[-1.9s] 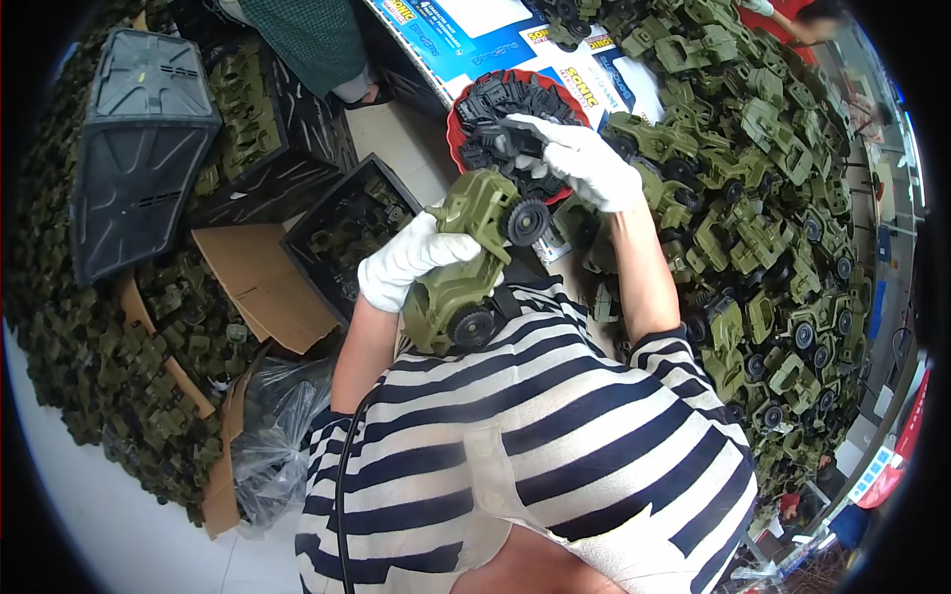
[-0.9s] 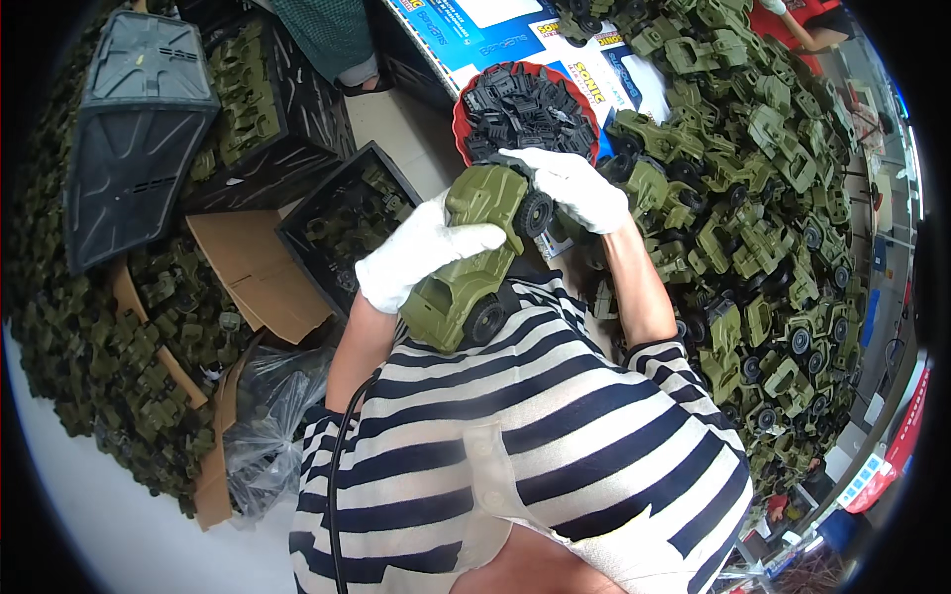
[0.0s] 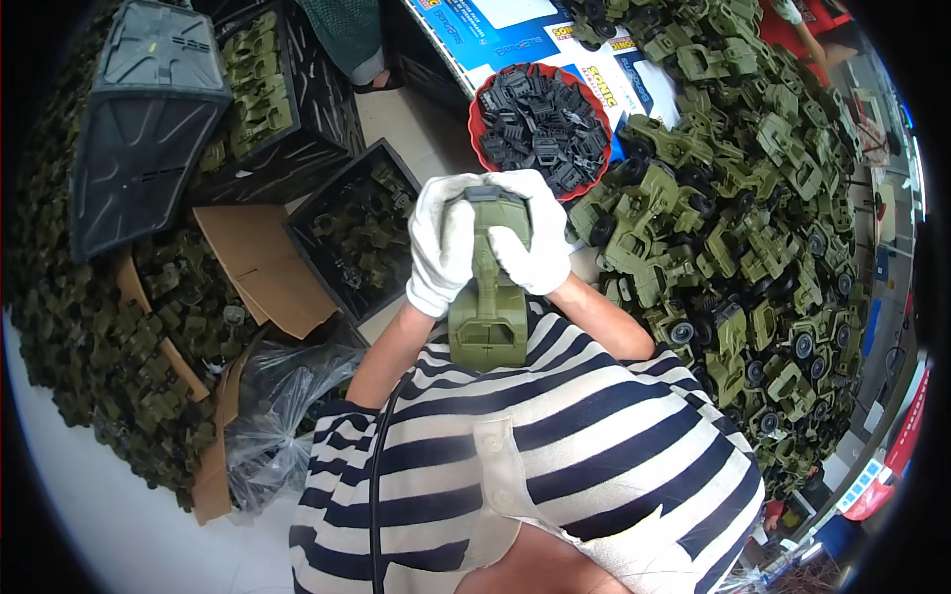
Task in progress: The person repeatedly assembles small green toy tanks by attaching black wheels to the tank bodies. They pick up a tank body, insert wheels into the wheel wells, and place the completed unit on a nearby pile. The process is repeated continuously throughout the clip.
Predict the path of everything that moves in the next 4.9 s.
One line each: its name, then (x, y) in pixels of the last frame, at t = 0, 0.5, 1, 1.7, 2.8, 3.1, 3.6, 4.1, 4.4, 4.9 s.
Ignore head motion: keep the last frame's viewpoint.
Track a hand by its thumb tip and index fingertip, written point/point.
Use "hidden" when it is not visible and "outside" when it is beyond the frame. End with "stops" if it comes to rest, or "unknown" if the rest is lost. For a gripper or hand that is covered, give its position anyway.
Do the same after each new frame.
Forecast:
green toy vehicle body: (489, 282) (403, 226) hidden hidden hidden hidden hidden hidden hidden hidden
green toy vehicle body: hidden hidden outside (635, 13) (475, 188) (476, 188) (509, 202) (518, 212) (513, 215) (520, 222)
small black plastic part: hidden hidden hidden hidden hidden (583, 101) (578, 140) (576, 148) (566, 150) (559, 143)
left hand: (456, 203)/(464, 182) (359, 189)/(340, 188) outside (573, 14)/outside (486, 188)/(477, 136) (490, 186)/(479, 133) (526, 204)/(499, 132) (537, 221)/(515, 136) (531, 223)/(518, 143) (537, 227)/(541, 155)
right hand: (480, 233)/(491, 178) (533, 127)/(549, 109) (531, 129)/(539, 116) (662, 111)/(635, 93) (549, 108)/(568, 105) (583, 94)/(579, 97) (568, 152)/(576, 139) (584, 141)/(573, 125) (581, 177)/(567, 132) (585, 157)/(557, 143)

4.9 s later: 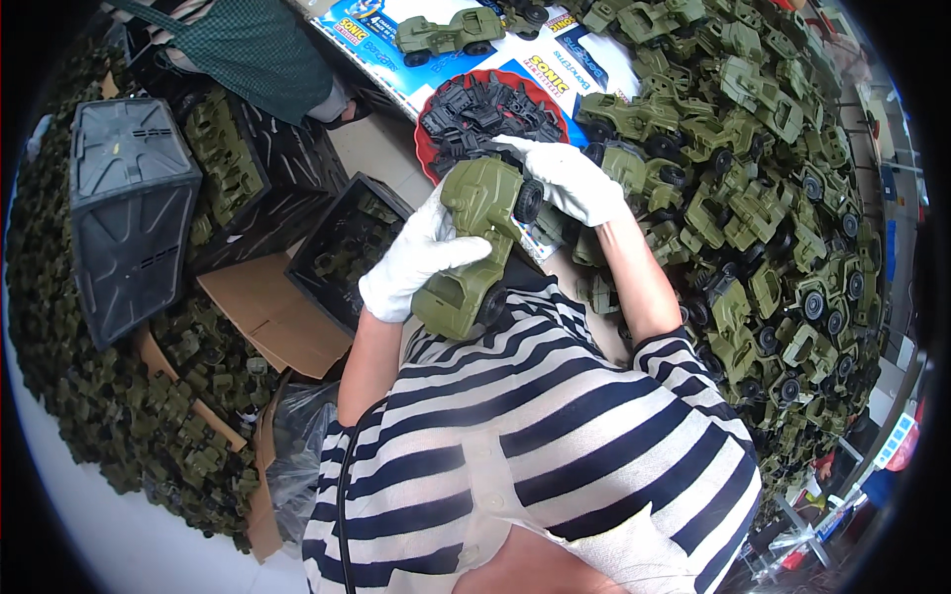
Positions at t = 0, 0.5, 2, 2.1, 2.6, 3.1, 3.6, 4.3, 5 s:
green toy vehicle body: (450, 34) (450, 34) (450, 34) (458, 30) (449, 118) (407, 251) (430, 251) (461, 273) (453, 278)
small black plastic part: hidden hidden hidden hidden hidden hidden (516, 99) (507, 188) (484, 177)
left hand: (485, 251)/(481, 173) (491, 250)/(478, 174) (419, 85)/(387, 39) (433, 66)/(412, 16) (398, 143)/(415, 69) (397, 235)/(402, 217) (447, 239)/(430, 193) (487, 293)/(468, 188) (478, 266)/(480, 201)
right hand: (527, 163)/(500, 154) (519, 168)/(493, 152) (486, 170)/(499, 140) (484, 169)/(496, 141) (490, 142)/(504, 94) (449, 209)/(456, 164) (511, 110)/(511, 88) (512, 215)/(484, 151) (509, 191)/(478, 168)

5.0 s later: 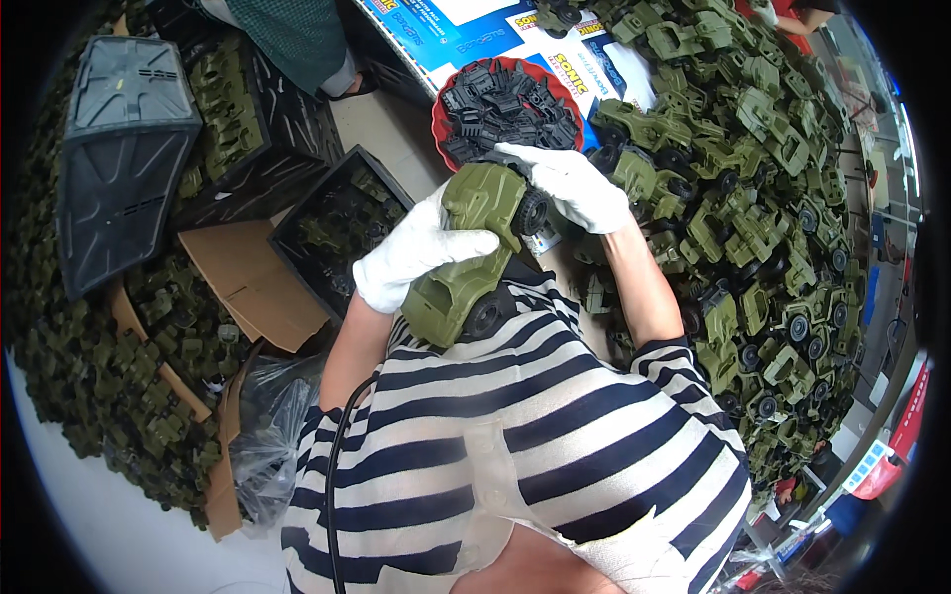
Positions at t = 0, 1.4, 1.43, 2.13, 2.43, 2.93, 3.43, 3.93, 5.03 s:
green toy vehicle body: (467, 254) (454, 269) (450, 268) hidden hidden hidden hidden hidden hidden
green toy vehicle body: hidden hidden hidden hidden outside outside (560, 119) (439, 238) (493, 227)
small black plastic part: (505, 159) (439, 188) (433, 191) hidden hidden hidden hidden hidden hidden
small black plastic part: hidden hidden hidden hidden hidden hidden hidden (561, 117) (542, 147)
left hand: (493, 245)/(498, 182) (422, 206)/(425, 194) (403, 207)/(410, 199) (383, 66)/(381, 65) outside outside (523, 183)/(531, 150) (451, 230)/(434, 172) (515, 234)/(496, 153)
right hand: (530, 175)/(499, 150) (454, 205)/(458, 177) (447, 203)/(456, 172) (495, 174)/(521, 134) (490, 171)/(504, 142) (490, 161)/(505, 139) (592, 117)/(596, 103) (559, 126)/(564, 122) (555, 181)/(540, 155)

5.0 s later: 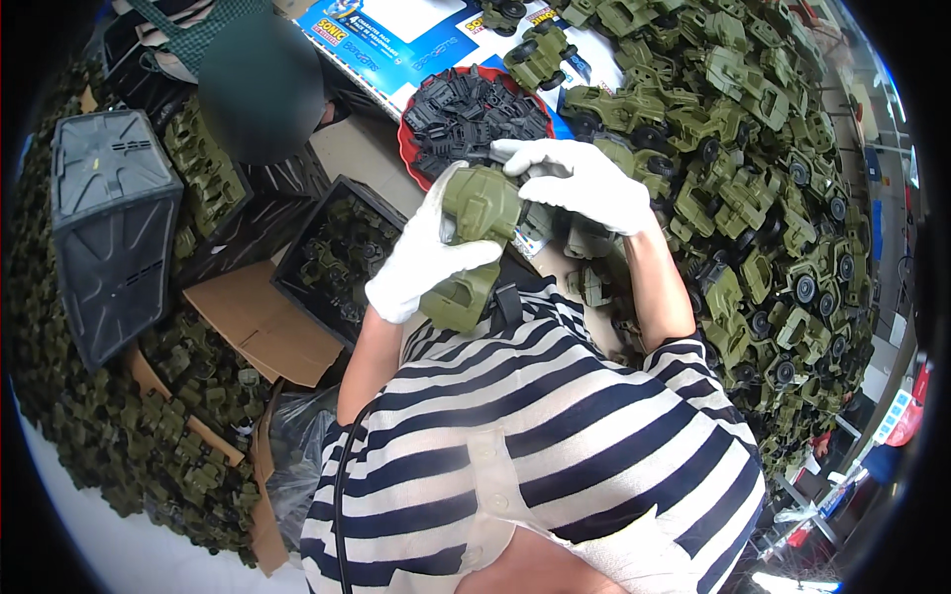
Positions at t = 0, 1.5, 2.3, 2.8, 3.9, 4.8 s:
green toy vehicle body: (471, 247) (464, 263) (472, 282) (444, 287) hidden hidden
green toy vehicle body: (541, 56) (541, 56) (541, 56) (541, 56) (483, 192) (443, 258)
small black plastic part: (505, 157) (498, 161) (466, 195) (422, 200) hidden hidden
left hand: (494, 249)/(465, 170) (487, 244)/(476, 181) (465, 263)/(447, 181) (400, 219)/(396, 202) (349, 193)/(368, 153) (457, 255)/(446, 197)
right hand: (524, 190)/(506, 165) (517, 172)/(492, 158) (484, 210)/(465, 179) (430, 217)/(427, 188) (567, 160)/(533, 151) (493, 120)/(503, 101)

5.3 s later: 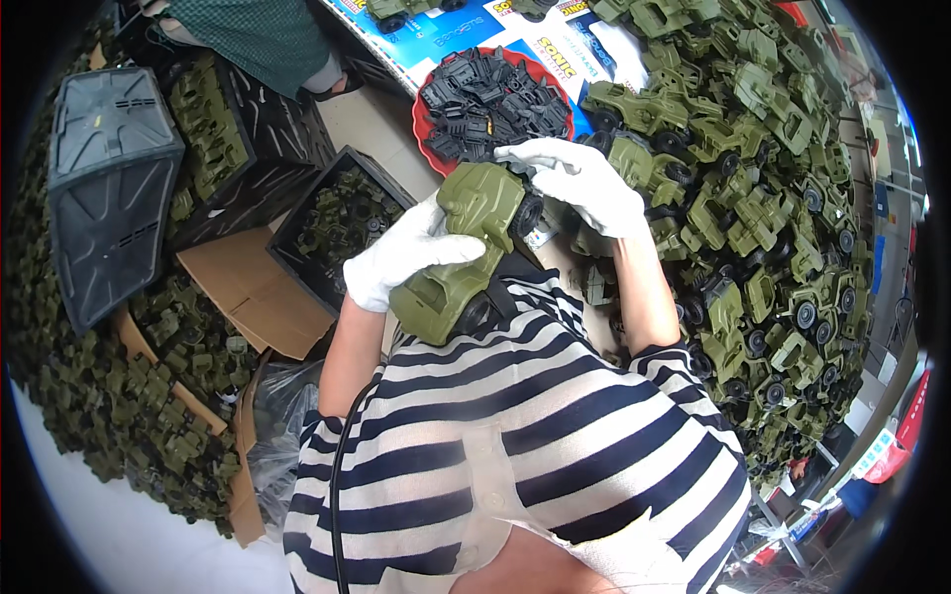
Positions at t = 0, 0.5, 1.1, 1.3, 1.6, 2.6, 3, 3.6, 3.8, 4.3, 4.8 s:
green toy vehicle body: (462, 251) (472, 256) (484, 261) (476, 266) (459, 263) (388, 209) hidden hidden hidden hidden hidden
green toy vehicle body: hidden hidden hidden (692, 1) (692, 1) (676, 12) (679, 12) (418, 236) (414, 246) (428, 235) (470, 222)
small black plastic part: (517, 162) (498, 155) (486, 170) (474, 180) (450, 182) hidden hidden hidden hidden hidden hidden
small black plastic part: hidden hidden hidden hidden hidden hidden hidden hidden hidden (522, 87) (518, 173)
right hand: (535, 178)/(508, 148) (531, 178)/(493, 144) (514, 173)/(480, 157) (480, 253)/(486, 163) (453, 204)/(451, 173) (645, 23)/(631, 37) (656, 52)/(649, 73) (494, 102)/(513, 87) (505, 86)/(518, 91) (518, 87)/(533, 94) (524, 185)/(523, 168)

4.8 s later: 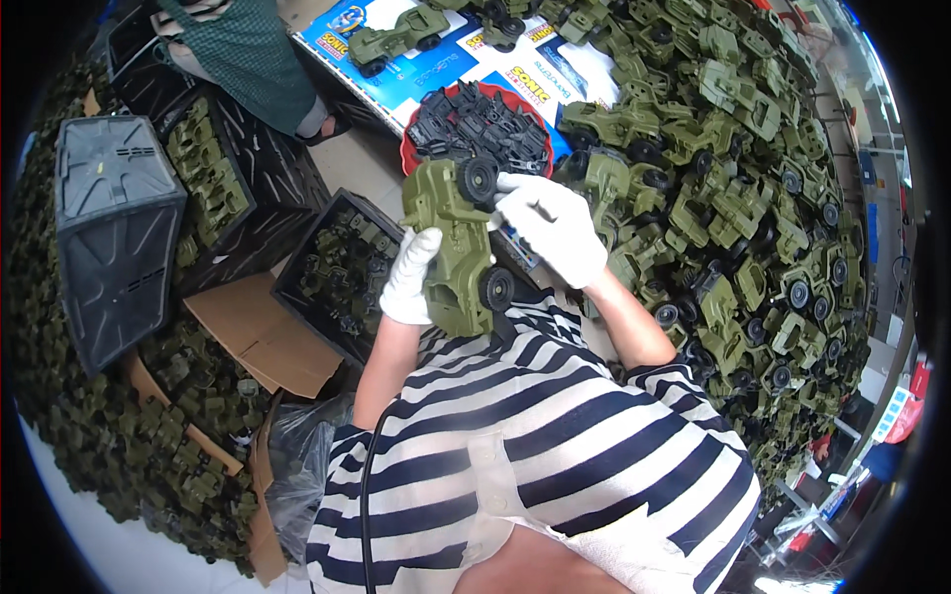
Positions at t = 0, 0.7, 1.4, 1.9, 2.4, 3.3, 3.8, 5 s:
green toy vehicle body: (456, 247) (493, 258) (501, 232) (479, 234) (469, 267) (482, 281) (477, 277) (461, 310)
small black plastic part: (501, 199) (491, 175) (485, 175) (498, 151) (498, 183) (519, 154) (504, 174) (477, 222)
left hand: (434, 235)/(460, 197) (495, 274)/(467, 184) (507, 279)/(472, 175) (472, 260)/(462, 171) (482, 285)/(465, 187) (463, 274)/(483, 212) (476, 250)/(490, 212) (459, 306)/(463, 207)
right hand: (507, 210)/(505, 194) (534, 169)/(510, 159) (506, 182)/(483, 165) (513, 150)/(495, 129) (514, 202)/(488, 162) (549, 163)/(517, 140) (536, 169)/(499, 170) (475, 316)/(480, 204)

